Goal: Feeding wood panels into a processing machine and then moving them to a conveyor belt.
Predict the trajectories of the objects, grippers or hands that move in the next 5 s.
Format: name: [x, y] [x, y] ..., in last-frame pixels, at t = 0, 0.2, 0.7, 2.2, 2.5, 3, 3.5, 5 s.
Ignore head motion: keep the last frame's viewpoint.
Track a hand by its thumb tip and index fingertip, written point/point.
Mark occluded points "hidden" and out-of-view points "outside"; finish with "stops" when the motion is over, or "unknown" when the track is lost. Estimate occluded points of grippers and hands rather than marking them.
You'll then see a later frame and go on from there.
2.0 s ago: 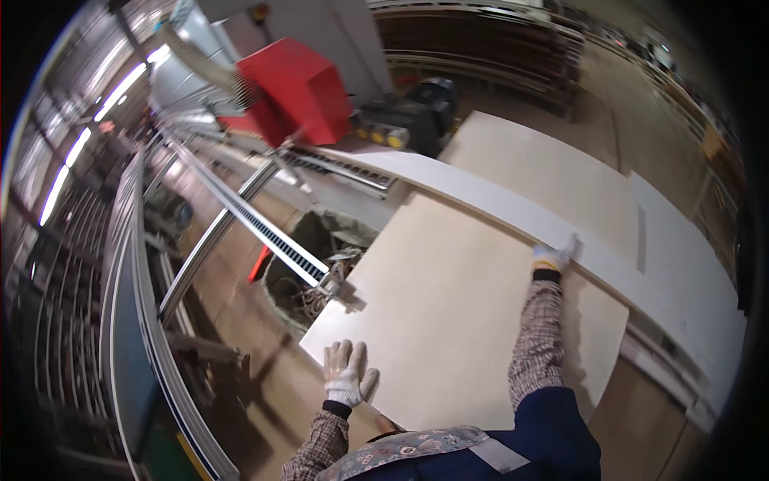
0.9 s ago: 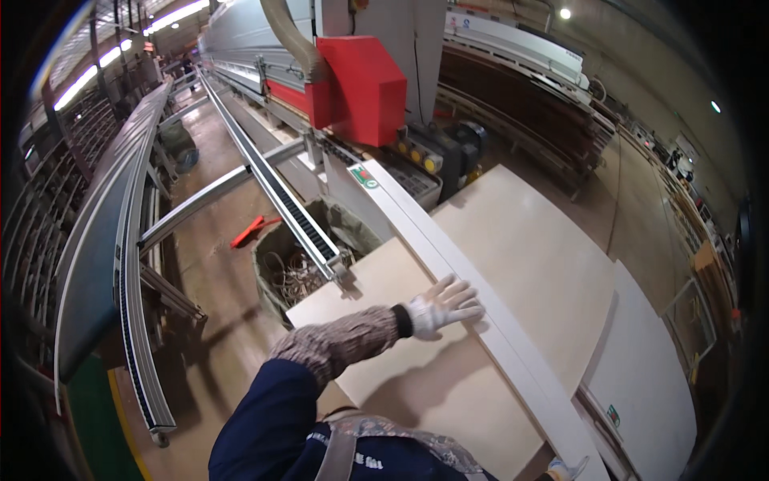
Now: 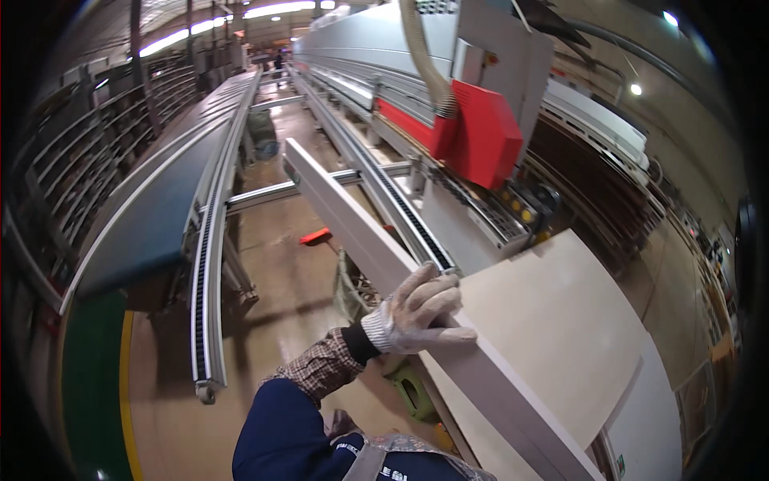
long white panel with green sticker: [495, 388] [392, 397] [231, 448] [96, 260] [118, 246] [144, 179] stops
left hand: [448, 321]/[476, 334] [315, 374]/[300, 369] [133, 437]/[119, 436] [90, 351]/[80, 334] [106, 291]/[93, 277] [170, 321]/[169, 291] [225, 324]/[226, 316] [350, 342]/[349, 319]
right hand: [588, 463]/[609, 469] [569, 466]/[597, 468] outside/[394, 452] [116, 287]/[117, 289] [152, 327]/[154, 329] [213, 424]/[214, 416] outside [506, 400]/[499, 390]

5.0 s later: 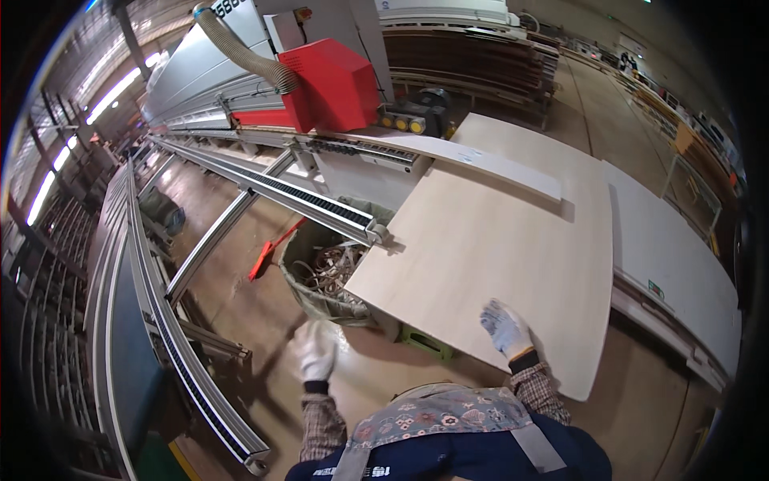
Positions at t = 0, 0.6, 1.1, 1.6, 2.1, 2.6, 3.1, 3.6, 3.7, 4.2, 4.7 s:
long white panel: [439, 148] [439, 148] [439, 148] [439, 148] [525, 137] [560, 192] [512, 187] outside hidden hidden [125, 463]
left hand: [332, 345]/[317, 326] [426, 300]/[410, 279] [426, 302]/[409, 281] [421, 306]/[406, 283] [425, 302]/[410, 279] [427, 299]/[413, 275] [494, 211]/[527, 177] [331, 347]/[351, 344] [282, 406]/[289, 410] outside outside
right hand: [503, 305]/[491, 301] [513, 278]/[501, 275] [496, 253]/[481, 250] [492, 194]/[484, 187] [539, 187]/[531, 185] [597, 242]/[593, 239] [647, 299]/[649, 290] [617, 314]/[620, 299] [598, 330]/[601, 312] [345, 391]/[332, 375] [157, 422]/[155, 421]

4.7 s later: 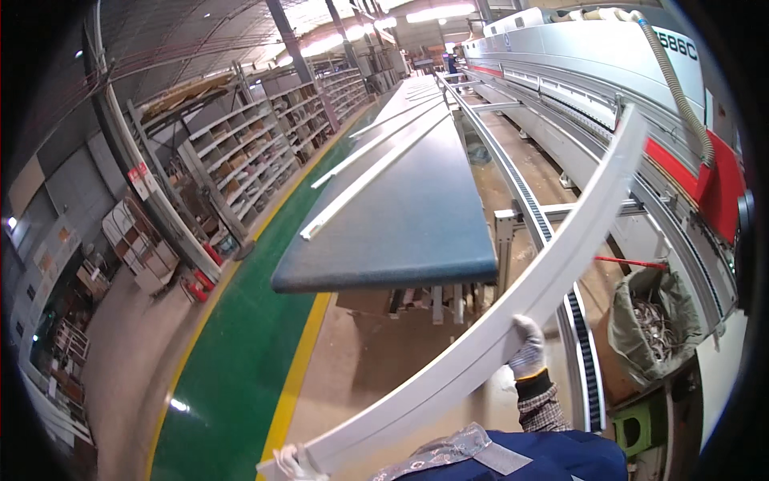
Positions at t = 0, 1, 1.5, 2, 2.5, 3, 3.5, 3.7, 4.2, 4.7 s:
long white panel: [493, 343] [362, 264] [376, 213] [429, 152] stops
left hand: [322, 462]/[300, 444] [324, 340]/[302, 311] [368, 263]/[356, 244] [527, 414]/[546, 386] [613, 382]/[620, 360] [618, 393]/[618, 381] [651, 399]/[655, 386] [688, 403]/[694, 392] unknown
right hand: [521, 321]/[516, 317] [388, 300]/[387, 302] [472, 392]/[467, 386] outside outside unknown

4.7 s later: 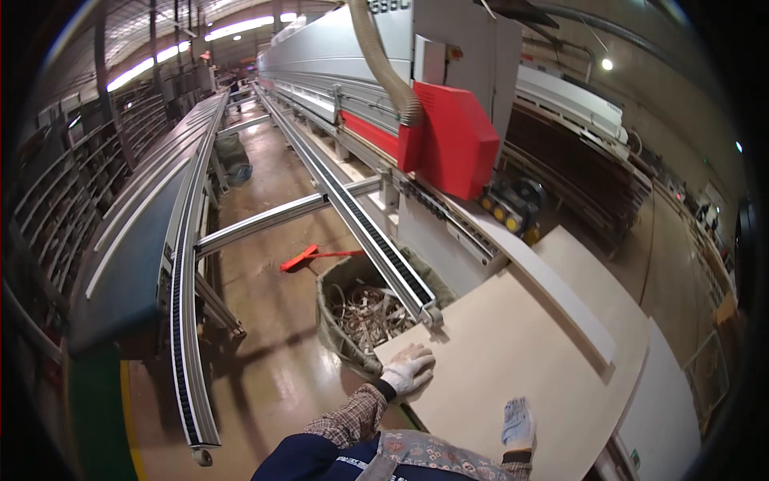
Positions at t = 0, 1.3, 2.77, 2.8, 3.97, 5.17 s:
long white panel: [517, 250] [517, 250] [592, 338] [598, 343] [575, 433] hidden
left hand: [431, 371]/[432, 361] [426, 362]/[424, 355] [421, 362]/[423, 351] [419, 363]/[421, 352] [543, 409]/[575, 401] [115, 476]/[99, 469]
right hand: [530, 409]/[521, 397] [523, 385]/[514, 377] [618, 382]/[613, 373] [617, 386]/[612, 376] outside [275, 441]/[271, 420]

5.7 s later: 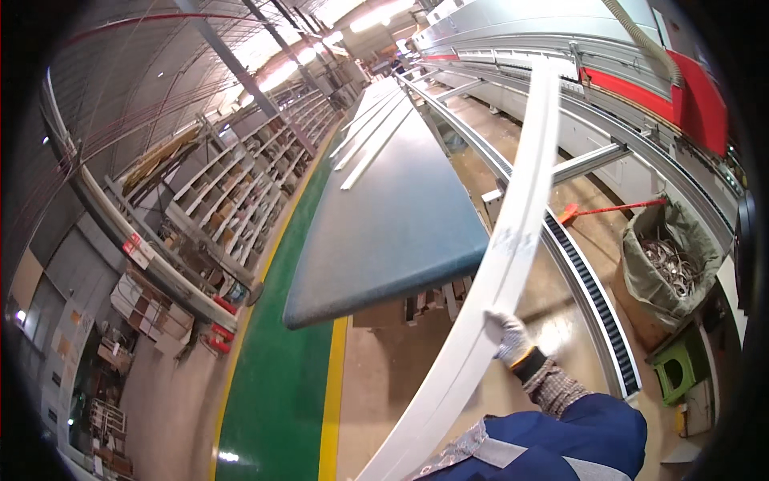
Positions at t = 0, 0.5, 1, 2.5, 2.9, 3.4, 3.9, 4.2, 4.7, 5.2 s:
long white panel: [481, 319] [347, 286] [329, 236] hidden hidden [677, 117] stops
left hand: outside/[351, 477] [351, 475]/[333, 461] [344, 334]/[318, 317] [636, 326]/[629, 322] [626, 330]/[625, 326] [711, 345]/[710, 333] unknown
right hand: [496, 310]/[488, 306] [393, 322]/[392, 324] [409, 326]/[408, 331] outside unknown

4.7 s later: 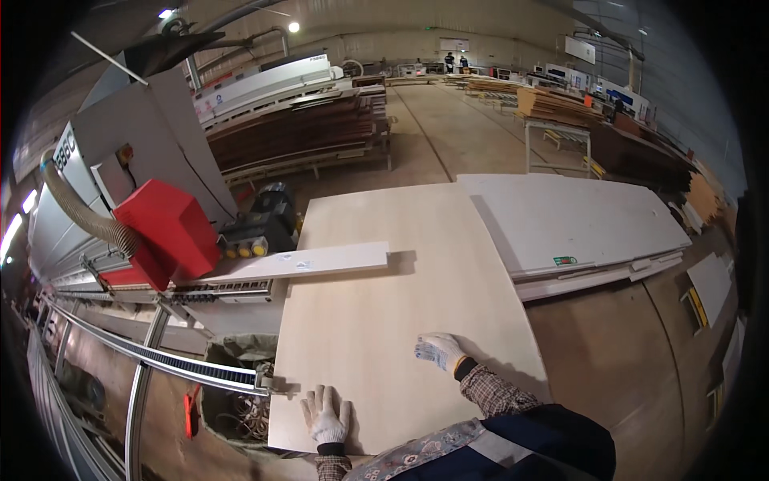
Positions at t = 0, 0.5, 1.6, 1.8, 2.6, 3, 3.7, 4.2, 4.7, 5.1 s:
long white panel: [282, 263] [282, 263] [282, 263] [282, 263] [375, 253] [365, 257] [455, 243] [478, 314] [526, 380] outside
left hand: [347, 404]/[328, 389] [346, 405]/[328, 389] [350, 407]/[331, 393] [353, 416]/[336, 402] [349, 417]/[335, 406] [348, 418]/[333, 406] [348, 412]/[334, 400] [430, 330]/[448, 288] [464, 366]/[498, 333] outside
right hand: [427, 338]/[420, 338] [426, 340]/[419, 340] [432, 334]/[423, 334] [433, 333]/[424, 332] [392, 271]/[379, 267] [431, 242]/[441, 245] [490, 249]/[499, 243] [587, 296]/[594, 291] [613, 311]/[617, 305] [613, 336]/[616, 317]

